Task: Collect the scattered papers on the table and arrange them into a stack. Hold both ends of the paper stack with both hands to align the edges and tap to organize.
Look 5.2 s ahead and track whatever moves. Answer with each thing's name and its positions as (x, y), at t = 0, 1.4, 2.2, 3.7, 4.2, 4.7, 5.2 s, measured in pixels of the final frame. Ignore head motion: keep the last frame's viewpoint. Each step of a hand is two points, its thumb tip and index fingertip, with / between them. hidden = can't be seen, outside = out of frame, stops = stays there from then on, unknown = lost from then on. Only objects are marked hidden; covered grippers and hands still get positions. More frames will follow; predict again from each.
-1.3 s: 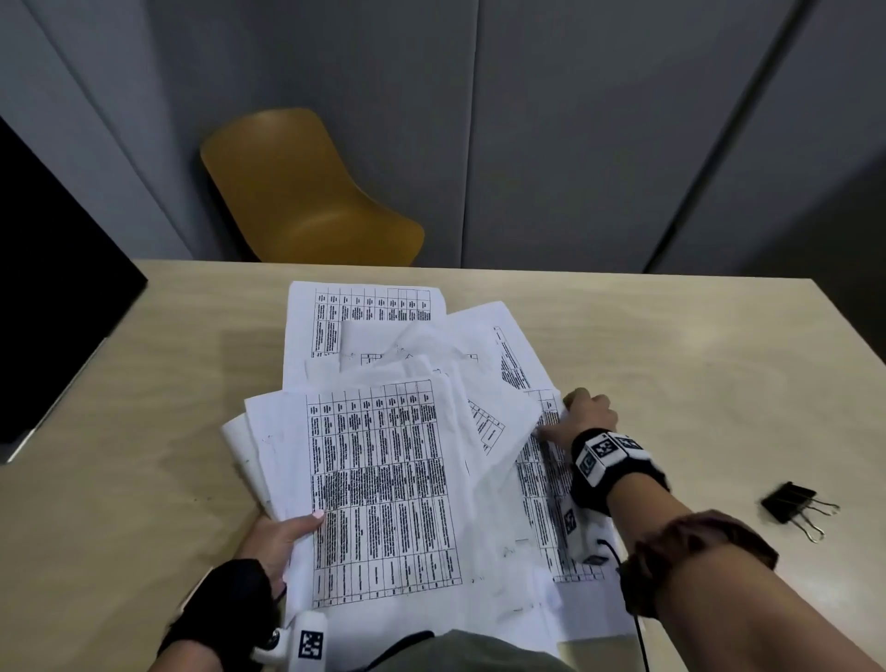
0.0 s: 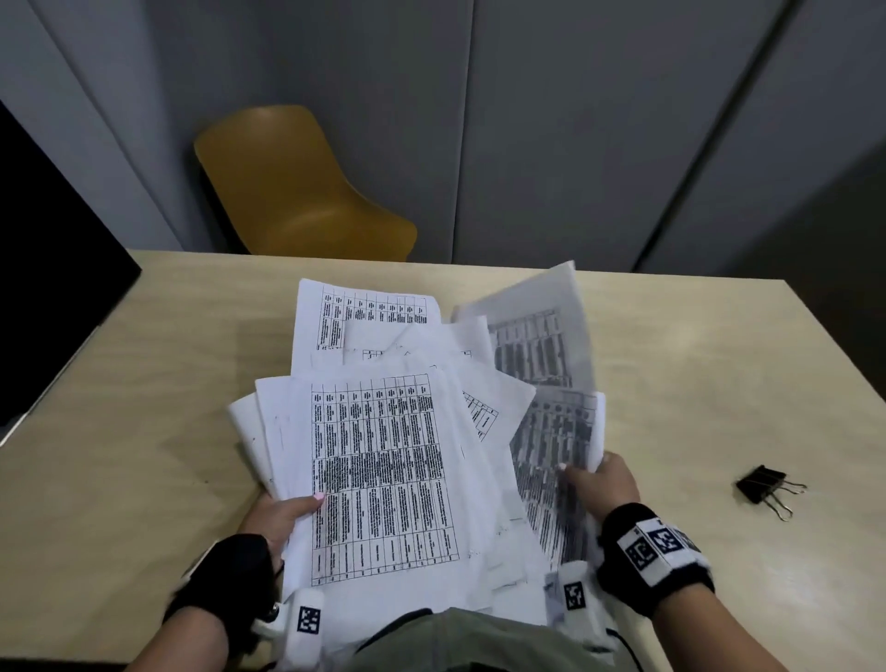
stack of printed white papers: (422, 450) (425, 393) (417, 365) (480, 242) (475, 268) (478, 296) (487, 312)
left hand: (323, 498)/(319, 489) (325, 494)/(310, 488) (322, 488)/(308, 496) (370, 370)/(343, 348) (372, 366)/(360, 342) (384, 399)/(358, 371) (367, 424)/(357, 360)
right hand: (562, 465)/(571, 466) (505, 387)/(509, 382) (491, 362)/(500, 351) (548, 360)/(558, 354) (542, 381)/(558, 358) (555, 403)/(568, 372) (588, 403)/(588, 343)

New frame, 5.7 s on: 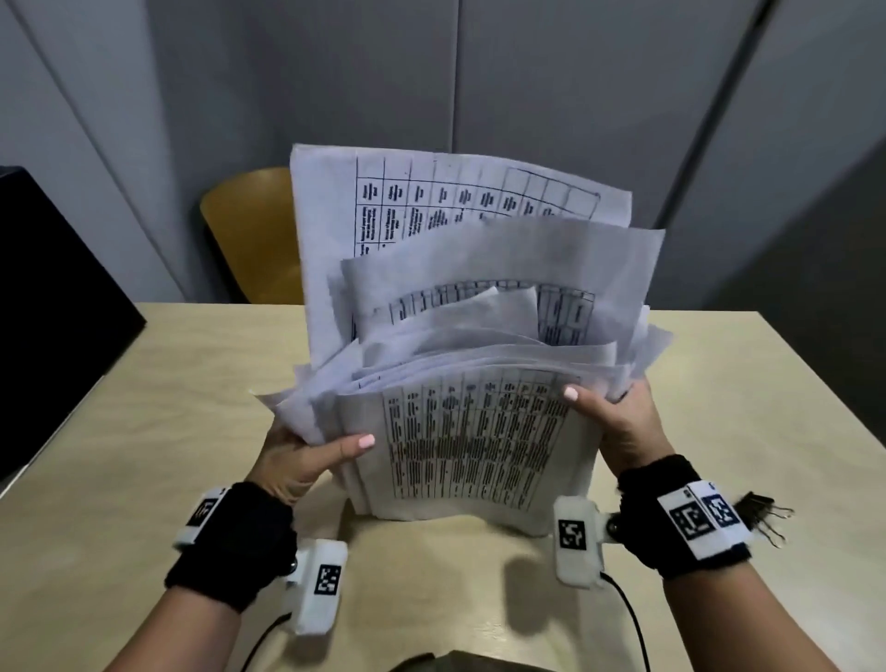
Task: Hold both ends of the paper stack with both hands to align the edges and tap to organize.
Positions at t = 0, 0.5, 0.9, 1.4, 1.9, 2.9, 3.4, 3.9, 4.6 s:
stack of printed white papers: (465, 353) (455, 366) (439, 379) (455, 358) (462, 377) (455, 389) (455, 393) (433, 414) (448, 396)
left hand: (376, 450)/(368, 393) (365, 429)/(349, 397) (370, 440)/(353, 408) (389, 435)/(372, 371) (381, 424)/(343, 350) (390, 418)/(359, 371) (389, 412)/(343, 344) (390, 408)/(355, 347) (384, 385)/(365, 348)
right hand: (564, 402)/(558, 344) (538, 421)/(553, 380) (515, 428)/(535, 421) (497, 438)/(509, 393) (509, 425)/(513, 373) (499, 398)/(510, 369) (543, 328)/(586, 254) (456, 386)/(456, 330) (504, 379)/(525, 346)

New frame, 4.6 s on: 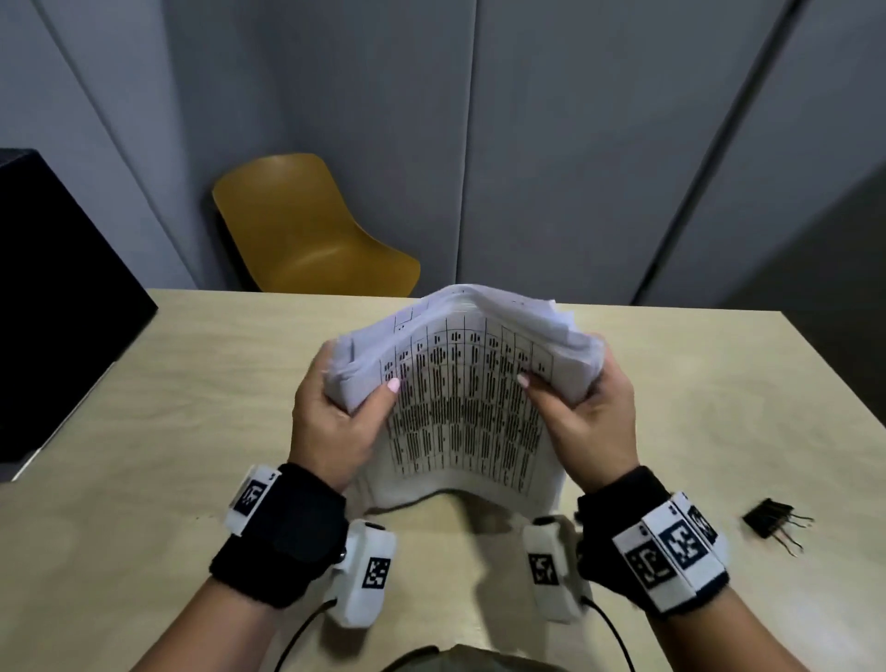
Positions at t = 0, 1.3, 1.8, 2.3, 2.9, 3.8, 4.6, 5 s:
stack of printed white papers: (462, 395) (464, 412) (465, 416) (463, 402) (457, 406) (461, 406) (457, 410) (464, 414)
left hand: (396, 382)/(377, 343) (409, 396)/(398, 373) (414, 420)/(353, 326) (394, 391)/(361, 351) (361, 382)/(369, 340) (385, 395)/(350, 348) (368, 375)/(370, 327) (398, 404)/(364, 338)
right hand: (520, 378)/(544, 345) (515, 413)/(521, 384) (522, 416)/(572, 347) (529, 389)/(554, 361) (552, 383)/(560, 338) (528, 406)/(591, 337) (544, 378)/(562, 332) (533, 393)/(609, 323)

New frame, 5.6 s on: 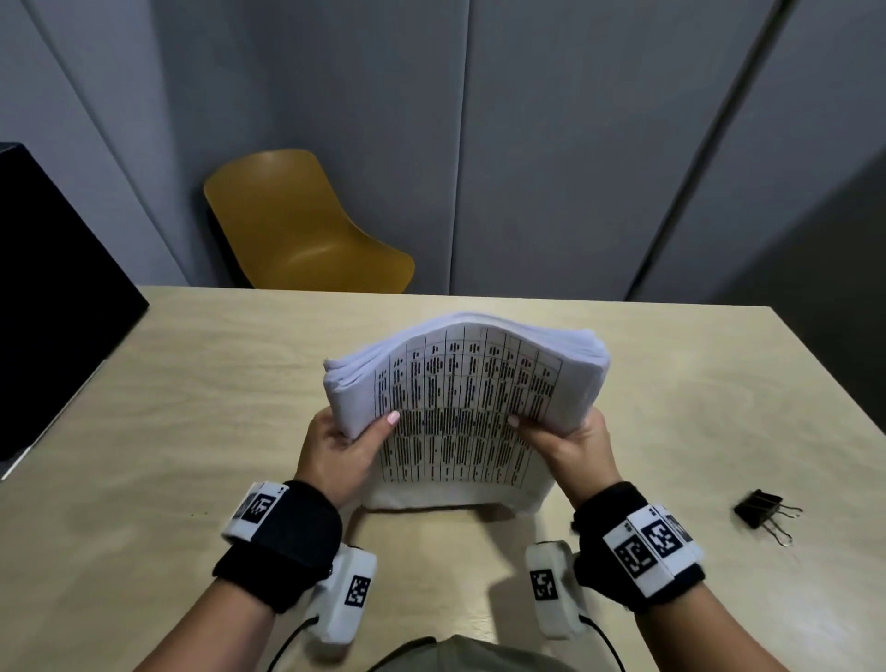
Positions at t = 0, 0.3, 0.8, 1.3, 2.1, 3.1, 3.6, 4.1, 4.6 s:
stack of printed white papers: (460, 412) (457, 409) (456, 413) (422, 360) (446, 432) (450, 431) (448, 426) stops
left hand: (397, 417)/(394, 402) (425, 441)/(405, 414) (406, 432)/(392, 408) (398, 418)/(394, 418) (364, 430)/(345, 410) (317, 373)/(340, 382) (313, 366)/(334, 412) (333, 389)/(341, 368) (336, 397)/(324, 376)
right hand: (509, 428)/(512, 408) (485, 441)/(497, 407) (510, 429)/(522, 397) (524, 434)/(509, 413) (530, 439)/(540, 417) (585, 385)/(592, 368) (574, 373)/(568, 390) (558, 386)/(561, 358) (555, 400)/(583, 347)

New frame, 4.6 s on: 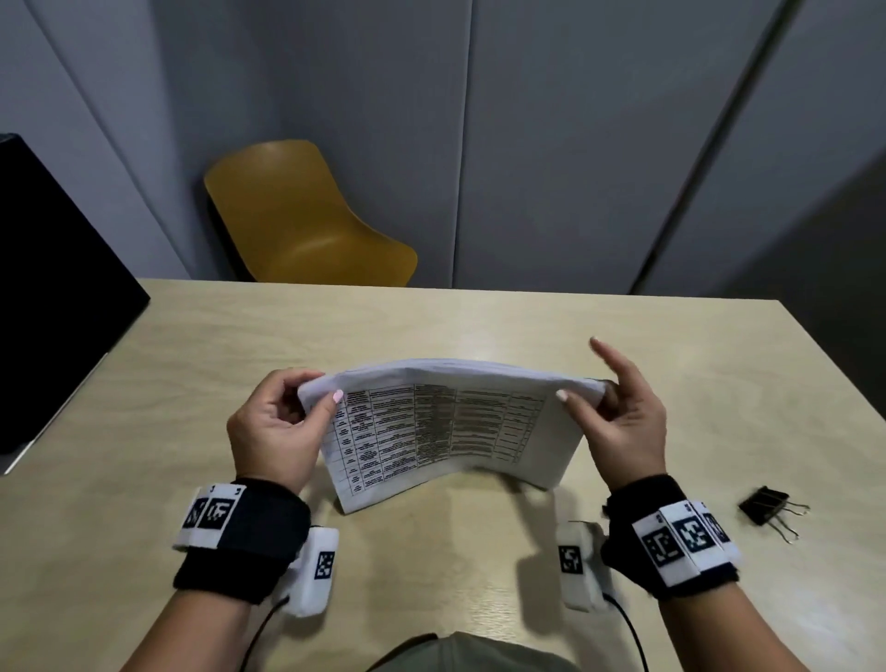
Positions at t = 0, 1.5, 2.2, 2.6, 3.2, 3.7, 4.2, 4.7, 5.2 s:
stack of printed white papers: (446, 420) (425, 401) (464, 417) (466, 382) (462, 403) (460, 412) (462, 404) (461, 402) (464, 411)
left hand: (337, 392)/(324, 371) (371, 442)/(368, 429) (376, 439)/(378, 392) (388, 372)/(391, 357) (383, 377)/(365, 338) (358, 350)/(356, 317) (393, 361)/(387, 292) (382, 356)/(358, 284) (419, 435)/(407, 397)
right hand: (559, 396)/(588, 342) (526, 415)/(596, 382) (539, 426)/(528, 410) (528, 395)/(529, 383) (543, 385)/(561, 347) (583, 348)/(582, 319) (556, 367)/(564, 306) (531, 383)/(551, 316) (519, 425)/(521, 403)

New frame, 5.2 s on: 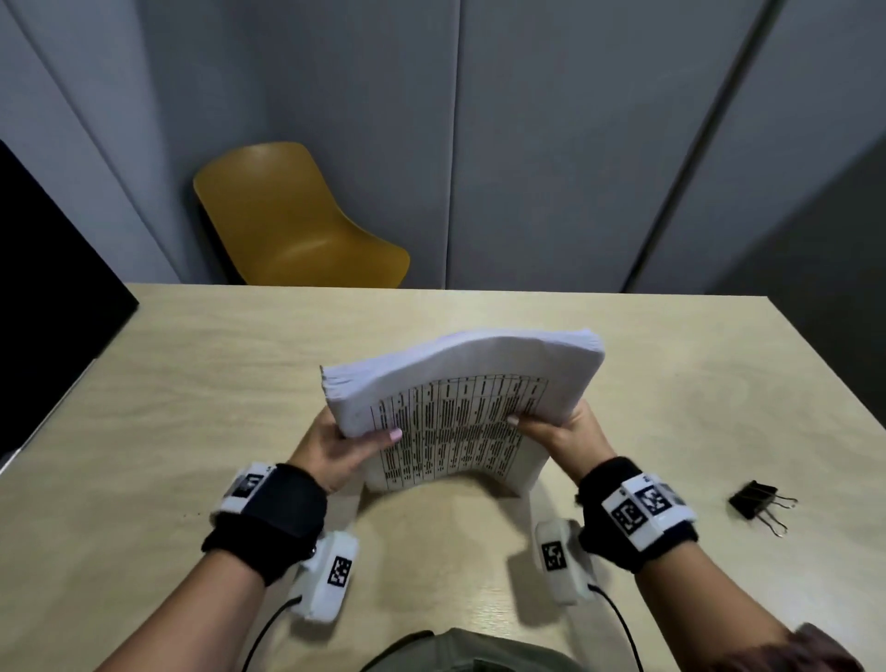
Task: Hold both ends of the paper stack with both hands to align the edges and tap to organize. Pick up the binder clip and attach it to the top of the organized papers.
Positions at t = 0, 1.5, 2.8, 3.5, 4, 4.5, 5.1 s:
stack of printed white papers: (454, 412) (447, 515) (447, 518) (465, 521) (459, 529) (462, 523) (439, 503)
black binder clip: (755, 500) (755, 497) (499, 530) (492, 394) (486, 421) (480, 413) (432, 386)
left hand: (409, 436)/(397, 398) (403, 543)/(397, 517) (407, 541)/(395, 521) (412, 539)/(394, 537) (410, 541)/(391, 548) (414, 546)/(407, 530) (395, 530)/(391, 506)
right hand: (510, 424)/(511, 403) (784, 485)/(745, 504) (494, 511)/(515, 501) (499, 384)/(507, 364) (468, 461)/(455, 421) (480, 399)/(469, 408) (499, 435)/(523, 388)

